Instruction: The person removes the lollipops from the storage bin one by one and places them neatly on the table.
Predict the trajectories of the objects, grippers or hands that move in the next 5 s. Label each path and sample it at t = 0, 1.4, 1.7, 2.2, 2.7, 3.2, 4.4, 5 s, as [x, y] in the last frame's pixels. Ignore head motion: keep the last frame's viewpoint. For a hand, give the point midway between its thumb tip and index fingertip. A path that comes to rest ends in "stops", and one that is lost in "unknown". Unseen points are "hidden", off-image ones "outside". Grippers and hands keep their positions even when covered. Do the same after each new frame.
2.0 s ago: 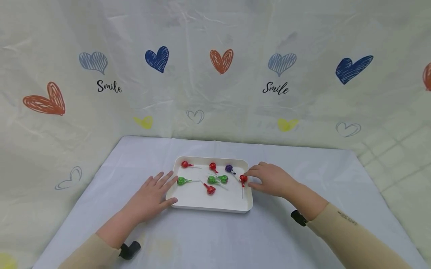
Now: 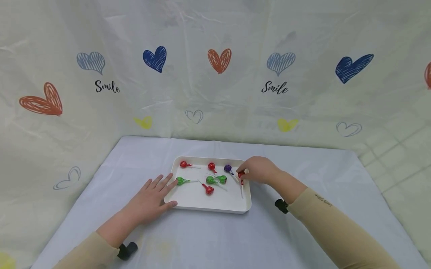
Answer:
red lollipop: [241, 178] [264, 186] [259, 191] stops
right hand: [245, 178] [268, 185] [263, 191] [261, 192] [262, 191] [263, 182] [235, 173] [233, 171]

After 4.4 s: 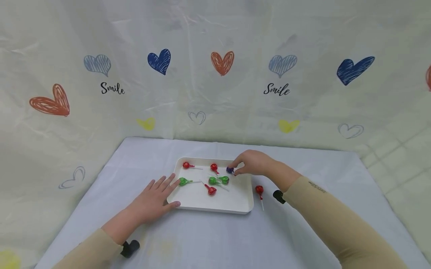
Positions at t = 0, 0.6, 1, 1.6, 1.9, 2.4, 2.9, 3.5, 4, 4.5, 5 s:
purple lollipop: [231, 171] [231, 171] [231, 171] [235, 173] [235, 173] [235, 175] [235, 175] [242, 169] [262, 177] [268, 186] [267, 191]
right hand: [238, 174] [236, 172] [236, 172] [239, 174] [240, 174] [239, 176] [239, 175] [247, 169] [267, 176] [274, 185] [273, 191]

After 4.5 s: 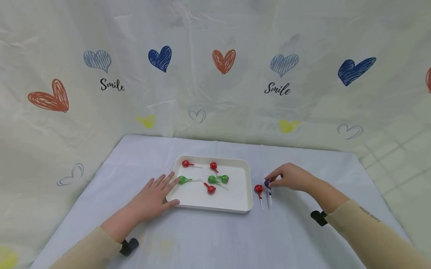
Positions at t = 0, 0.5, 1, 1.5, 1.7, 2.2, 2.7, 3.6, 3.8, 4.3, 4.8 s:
green lollipop: [224, 179] [224, 179] [224, 179] [224, 179] [224, 179] [224, 179] [224, 179] [227, 177] [231, 175] [237, 180] [237, 183]
right hand: [273, 185] [272, 190] [274, 184] [270, 180] [263, 177] [240, 174] [231, 179] [233, 180] [237, 179] [243, 181] [243, 181]

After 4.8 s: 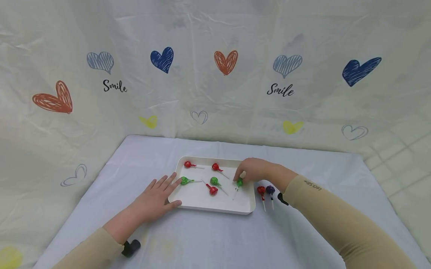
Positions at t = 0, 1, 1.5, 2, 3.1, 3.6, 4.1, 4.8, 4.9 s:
green lollipop: [239, 184] [239, 183] [239, 184] [239, 181] [280, 188] [280, 192] stops
right hand: [245, 182] [246, 183] [244, 184] [243, 180] [285, 188] [286, 191] [284, 192] [282, 185] [280, 184]

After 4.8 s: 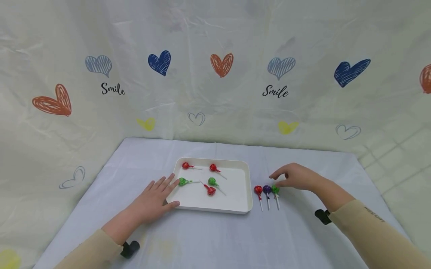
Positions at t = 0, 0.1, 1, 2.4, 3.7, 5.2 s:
green lollipop: [213, 183] [213, 183] [213, 183] [212, 182] [226, 173] [286, 189]
right hand: [278, 184] [277, 183] [238, 176] [215, 184] [229, 174] [290, 190]

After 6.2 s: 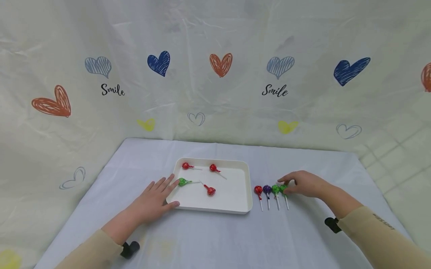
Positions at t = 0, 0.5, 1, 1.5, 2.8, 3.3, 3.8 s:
right hand: [286, 190] [286, 184] [270, 178] [242, 181] [214, 194] [219, 195] [222, 192]

